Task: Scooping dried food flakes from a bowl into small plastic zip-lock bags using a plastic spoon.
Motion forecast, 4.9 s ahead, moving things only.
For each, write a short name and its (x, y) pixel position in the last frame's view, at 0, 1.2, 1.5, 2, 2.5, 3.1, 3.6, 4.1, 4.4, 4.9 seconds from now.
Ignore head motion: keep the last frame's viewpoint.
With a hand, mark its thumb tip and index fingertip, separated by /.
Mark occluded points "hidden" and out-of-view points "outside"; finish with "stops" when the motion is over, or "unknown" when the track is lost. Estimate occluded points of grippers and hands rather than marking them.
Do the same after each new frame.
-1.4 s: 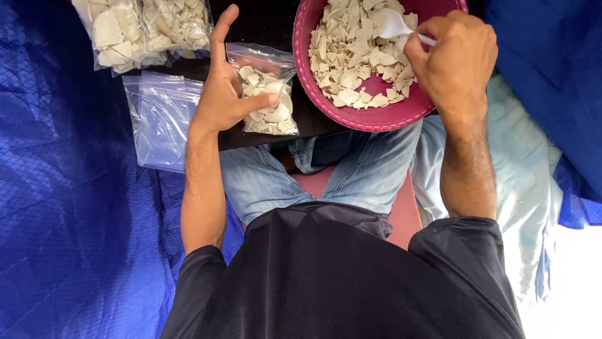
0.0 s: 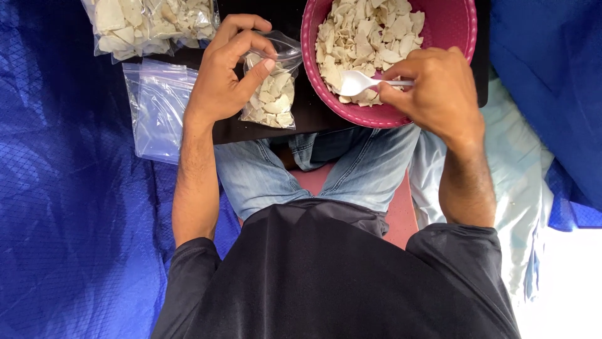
white plastic spoon: (374, 83) (386, 54) (323, 54) (383, 68) (386, 55) stops
zip-lock bag of flakes: (271, 85) (274, 88) (284, 96) (275, 92) (259, 67) (253, 84) (250, 87) (240, 75) (244, 71) (231, 64)
left hand: (274, 64)/(272, 58) (272, 80)/(271, 73) (287, 85)/(284, 80) (275, 63)/(265, 52) (258, 75)/(233, 61) (240, 77)/(239, 69) (240, 73)/(238, 70) (208, 63)/(207, 55) (227, 81)/(237, 64) (251, 97)/(232, 70)
right hand: (386, 86)/(390, 78) (406, 60)/(404, 45) (340, 53)/(341, 49) (393, 79)/(401, 64) (284, 82)/(287, 32) (264, 73)/(264, 65) (262, 68)/(262, 64) (244, 108)/(245, 54) (256, 91)/(254, 60) (246, 105)/(262, 56)

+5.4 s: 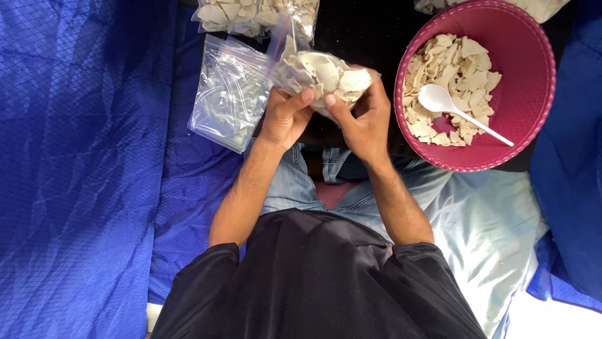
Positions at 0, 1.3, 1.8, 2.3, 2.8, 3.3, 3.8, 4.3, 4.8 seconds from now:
zip-lock bag of flakes: (315, 71) (317, 75) (326, 83) (319, 82) (322, 96) (317, 99) (317, 94) (313, 97) (336, 96)
left hand: (311, 93)/(308, 68) (319, 124)/(299, 63) (316, 123)/(297, 58) (308, 101)/(295, 70) (307, 119)/(294, 72) (319, 123)/(304, 85) (308, 114)/(293, 74) (297, 115)/(288, 79) (308, 137)/(310, 102)
right hand: (323, 100)/(345, 72) (335, 115)/(336, 100) (345, 105)/(345, 88) (338, 106)/(340, 85) (329, 123)/(337, 90) (330, 117)/(335, 77) (336, 110)/(345, 71) (339, 113)/(345, 70) (345, 109)/(357, 72)

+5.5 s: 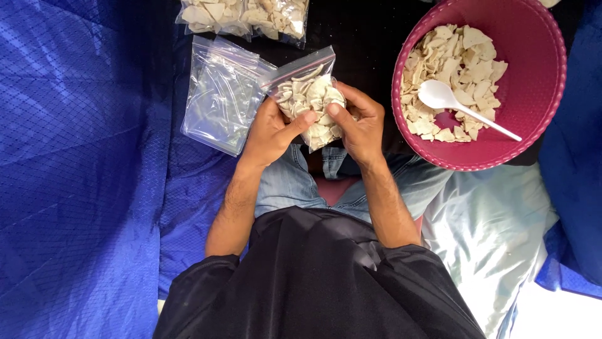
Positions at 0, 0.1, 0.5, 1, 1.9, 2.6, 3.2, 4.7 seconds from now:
zip-lock bag of flakes: (309, 100) (308, 101) (306, 94) (312, 97) (317, 84) outside outside outside
left hand: (316, 116)/(309, 88) (313, 117)/(308, 91) (302, 104)/(300, 90) (304, 105)/(303, 94) (313, 104)/(303, 73) outside outside (222, 67)/(181, 23)
right hand: (325, 109)/(331, 86) (324, 110)/(330, 83) (317, 124)/(327, 88) (321, 118)/(328, 85) (320, 105)/(328, 71) outside outside (240, 45)/(244, 23)

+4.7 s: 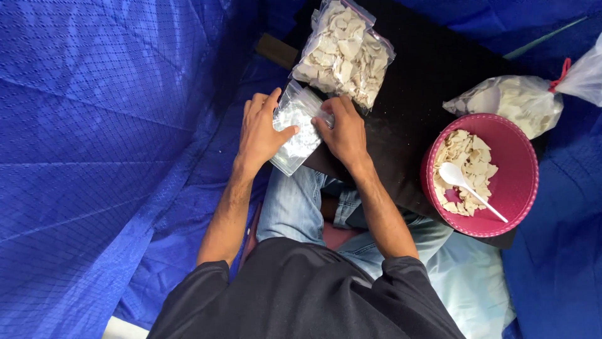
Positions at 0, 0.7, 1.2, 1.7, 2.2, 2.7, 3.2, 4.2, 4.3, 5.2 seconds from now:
empty clear zip-lock bag: (299, 127) (317, 119) (348, 123) (377, 138) (385, 141) (391, 148) (384, 153) (434, 139) (431, 139) (418, 146)
left hand: (294, 130)/(279, 92) (298, 137)/(295, 117) (316, 136)/(304, 102) (340, 144)/(344, 112) (343, 143)/(346, 107) (339, 147)/(342, 104) (356, 142)/(329, 115) (388, 150)/(391, 153) (384, 149)/(391, 151) (382, 147)/(379, 155)
right hand: (314, 120)/(324, 108) (342, 121)/(345, 99) (375, 128)/(373, 124) (390, 146)/(396, 134) (380, 149)/(393, 132) (389, 150)/(386, 143) (373, 155)/(377, 155) (378, 159)/(377, 159) (385, 158)/(380, 159) (390, 152)/(397, 159)

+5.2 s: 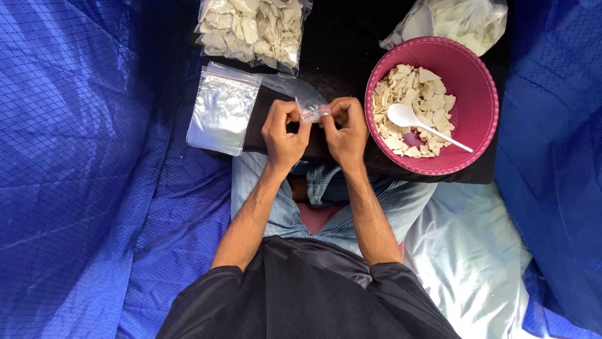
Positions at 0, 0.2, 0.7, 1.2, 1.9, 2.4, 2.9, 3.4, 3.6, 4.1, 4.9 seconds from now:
white plastic spoon: (423, 125) (423, 125) (423, 125) (423, 125) (423, 125) (420, 136) (373, 179) (350, 156) (348, 156) (346, 147) (349, 143)
empty clear zip-lock bag: (299, 93) (300, 94) (303, 89) (311, 94) (299, 108) (311, 114) (341, 124) (314, 105) (320, 111) (329, 111) (324, 132)
left hand: (304, 106)/(300, 116) (300, 112)/(306, 112) (318, 124)/(314, 127) (327, 152)/(302, 92) (318, 157)/(290, 86) (317, 179)/(340, 115) (340, 182)/(358, 105) (327, 139)/(351, 124) (327, 148)/(343, 156) (306, 171)/(324, 140) (320, 162)/(322, 175)
right hand: (323, 108)/(331, 113) (327, 104)/(335, 108) (327, 103)/(337, 97) (313, 143)/(325, 118) (334, 152)/(343, 141) (432, 150)/(428, 145) (399, 179)/(411, 157) (356, 166)/(373, 135) (354, 167)/(370, 134) (352, 161)/(361, 143) (352, 152)/(360, 139)

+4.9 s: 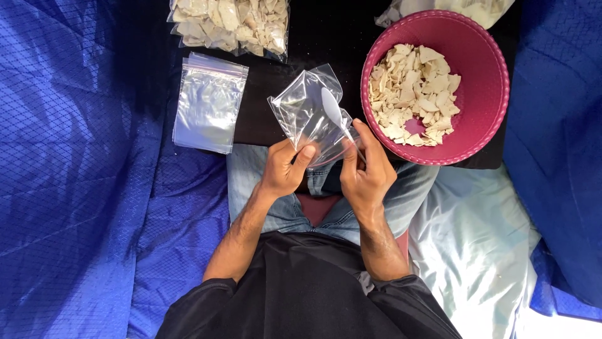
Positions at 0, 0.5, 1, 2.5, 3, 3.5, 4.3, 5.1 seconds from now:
white plastic spoon: (342, 125) (344, 129) (340, 136) (307, 119) (306, 123) (327, 126) (324, 127) (342, 137)
empty clear zip-lock bag: (315, 115) (314, 120) (317, 118) (300, 107) (305, 108) (300, 99) (292, 94) (322, 121)
left hand: (312, 147)/(315, 161) (290, 134)/(299, 149) (307, 124)/(287, 54) (295, 70)/(298, 68) (285, 66)/(297, 70) (266, 56)/(292, 64) (271, 73)/(244, 7) (351, 137)/(343, 88)
right hand: (345, 136)/(353, 121) (349, 141)/(363, 125) (342, 148)/(353, 122) (333, 136)/(332, 127) (326, 143)/(320, 132) (341, 142)/(331, 137) (338, 143)/(332, 138) (336, 147)/(340, 138)

